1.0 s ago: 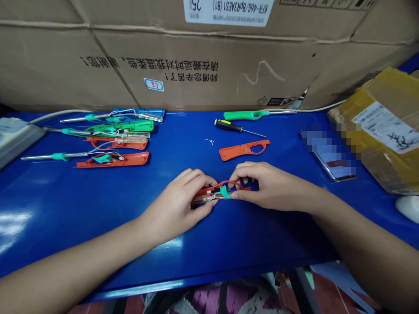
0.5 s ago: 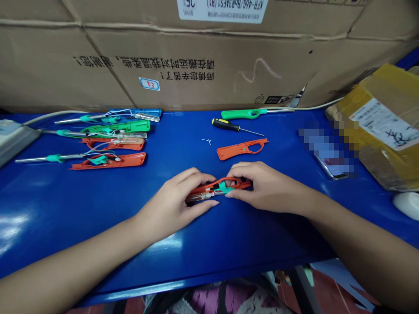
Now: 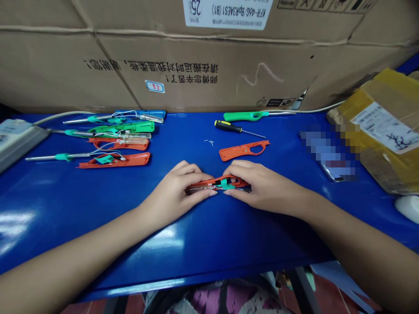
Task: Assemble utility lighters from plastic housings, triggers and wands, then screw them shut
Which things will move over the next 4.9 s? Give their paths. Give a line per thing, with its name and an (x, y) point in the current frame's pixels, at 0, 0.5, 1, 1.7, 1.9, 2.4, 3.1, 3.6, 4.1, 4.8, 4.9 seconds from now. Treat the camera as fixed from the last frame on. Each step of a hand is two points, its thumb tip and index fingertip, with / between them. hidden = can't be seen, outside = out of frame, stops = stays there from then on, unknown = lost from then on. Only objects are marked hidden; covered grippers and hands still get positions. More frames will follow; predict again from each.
open orange lighter body with teal trigger and metal wand: (220, 185) (219, 183) (220, 183) (221, 182) (221, 182) (222, 182) (221, 178) stops
left hand: (215, 193)/(218, 182) (207, 184)/(218, 175) (205, 186)/(217, 181) (207, 194)/(220, 187) (206, 193)/(218, 184) (202, 191)/(217, 182) (204, 187)/(222, 177) (204, 186)/(221, 178) (204, 185)/(220, 176) (200, 187)/(224, 182) (199, 188)/(225, 183)
right hand: (227, 192)/(226, 186) (234, 186)/(229, 174) (233, 194)/(223, 179) (232, 208)/(213, 189) (234, 218)/(213, 189) (233, 236)/(210, 183) (253, 182)/(255, 183) (251, 177)/(252, 181) (244, 180)/(242, 172) (230, 181)/(227, 171) (230, 182)/(227, 171)

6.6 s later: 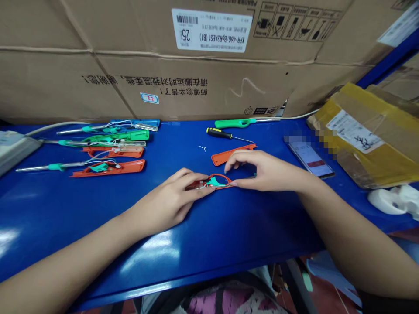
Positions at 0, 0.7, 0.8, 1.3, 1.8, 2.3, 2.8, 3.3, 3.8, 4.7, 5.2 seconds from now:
left hand: (196, 195)/(219, 188) (194, 194)/(216, 189) (194, 194)/(217, 189) (191, 193)/(214, 190) (190, 191)/(214, 187) (190, 190)/(212, 187) stops
right hand: (234, 185)/(226, 176) (241, 182)/(238, 188) (241, 183)/(238, 189) (238, 183)/(243, 189) (235, 184)/(238, 188) (235, 187)/(236, 189) (236, 186)/(238, 191) (236, 187)/(237, 191) (238, 180)/(240, 184) stops

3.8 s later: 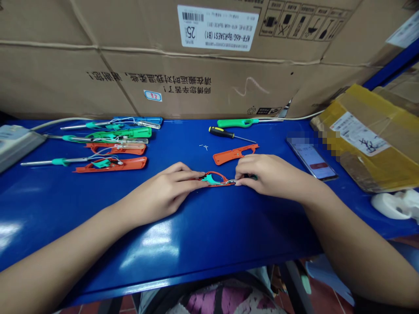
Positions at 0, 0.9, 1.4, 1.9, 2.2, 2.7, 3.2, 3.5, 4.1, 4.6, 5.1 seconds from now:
left hand: (191, 188)/(211, 184) (193, 187)/(211, 183) (196, 189)/(212, 183) (195, 186)/(211, 180) (196, 188)/(208, 177) (199, 190)/(208, 177) (199, 188)/(209, 177) (199, 187)/(210, 176) (210, 192)/(217, 179) (223, 184)/(224, 185) (219, 184)/(225, 185)
right hand: (239, 180)/(241, 184) (235, 181)/(241, 184) (237, 182)/(243, 186) (238, 186)/(239, 182) (239, 182)/(239, 181) (233, 179)/(229, 185) (234, 183)/(230, 183) (233, 186)/(232, 187) (233, 184)/(233, 185) stops

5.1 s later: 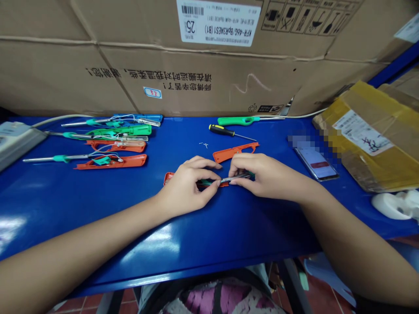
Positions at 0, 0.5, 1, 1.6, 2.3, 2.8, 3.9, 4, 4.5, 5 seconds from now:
left hand: (219, 182)/(224, 184) (218, 182)/(223, 184) (219, 182)/(223, 184) (223, 182)/(224, 182) (222, 181)/(225, 183) (222, 183)/(225, 181) (223, 185)/(227, 184) (223, 185)/(228, 183) (224, 186)/(230, 184) (222, 188)/(232, 187)
right hand: (235, 181)/(234, 181) (233, 181)/(233, 183) (233, 180)/(233, 182) (233, 181)/(233, 182) (233, 180)/(232, 182) (234, 181)/(234, 180) (232, 184)/(233, 183) (232, 184)/(233, 183) (233, 182)/(236, 186) (227, 184)/(233, 184)

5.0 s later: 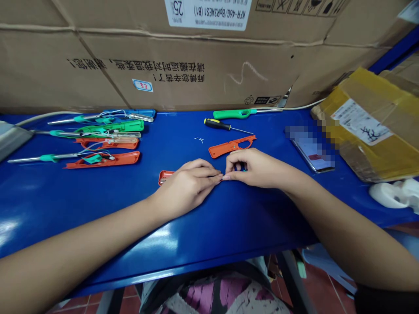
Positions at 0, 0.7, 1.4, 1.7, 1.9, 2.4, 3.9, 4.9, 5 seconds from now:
left hand: (218, 184)/(229, 182) (199, 185)/(207, 163) (195, 181)/(199, 173) (200, 183)/(206, 171) (202, 185)/(210, 172) (207, 178)/(213, 169) (208, 181)/(215, 170) (200, 182)/(205, 163) (194, 181)/(198, 164)
right hand: (224, 179)/(230, 179) (220, 169)/(220, 170) (218, 177)/(213, 172) (213, 176)/(212, 171) (214, 179)/(211, 173) (220, 177)/(215, 165) (222, 180)/(218, 172) (227, 157)/(229, 154) (220, 163)/(220, 157)

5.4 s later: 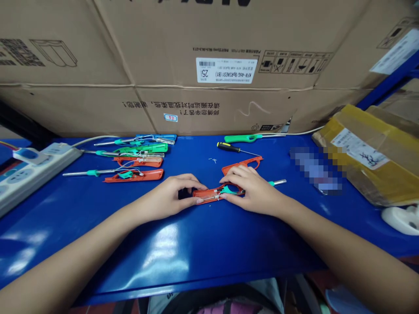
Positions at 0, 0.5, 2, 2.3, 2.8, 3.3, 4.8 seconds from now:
orange lighter housing cover: (240, 165) (235, 165) (219, 169) (219, 171) (222, 188) stops
left hand: (202, 199)/(211, 191) (200, 187)/(208, 183) (196, 170)/(197, 182) (197, 179)/(199, 169) (202, 201)/(206, 185) (200, 199)/(206, 189) (199, 199)/(201, 189)
right hand: (223, 196)/(220, 186) (231, 180)/(227, 175) (241, 165)/(246, 178) (244, 173)/(241, 172) (248, 191)/(247, 191) (248, 193)/(247, 193) (246, 189)/(251, 196)

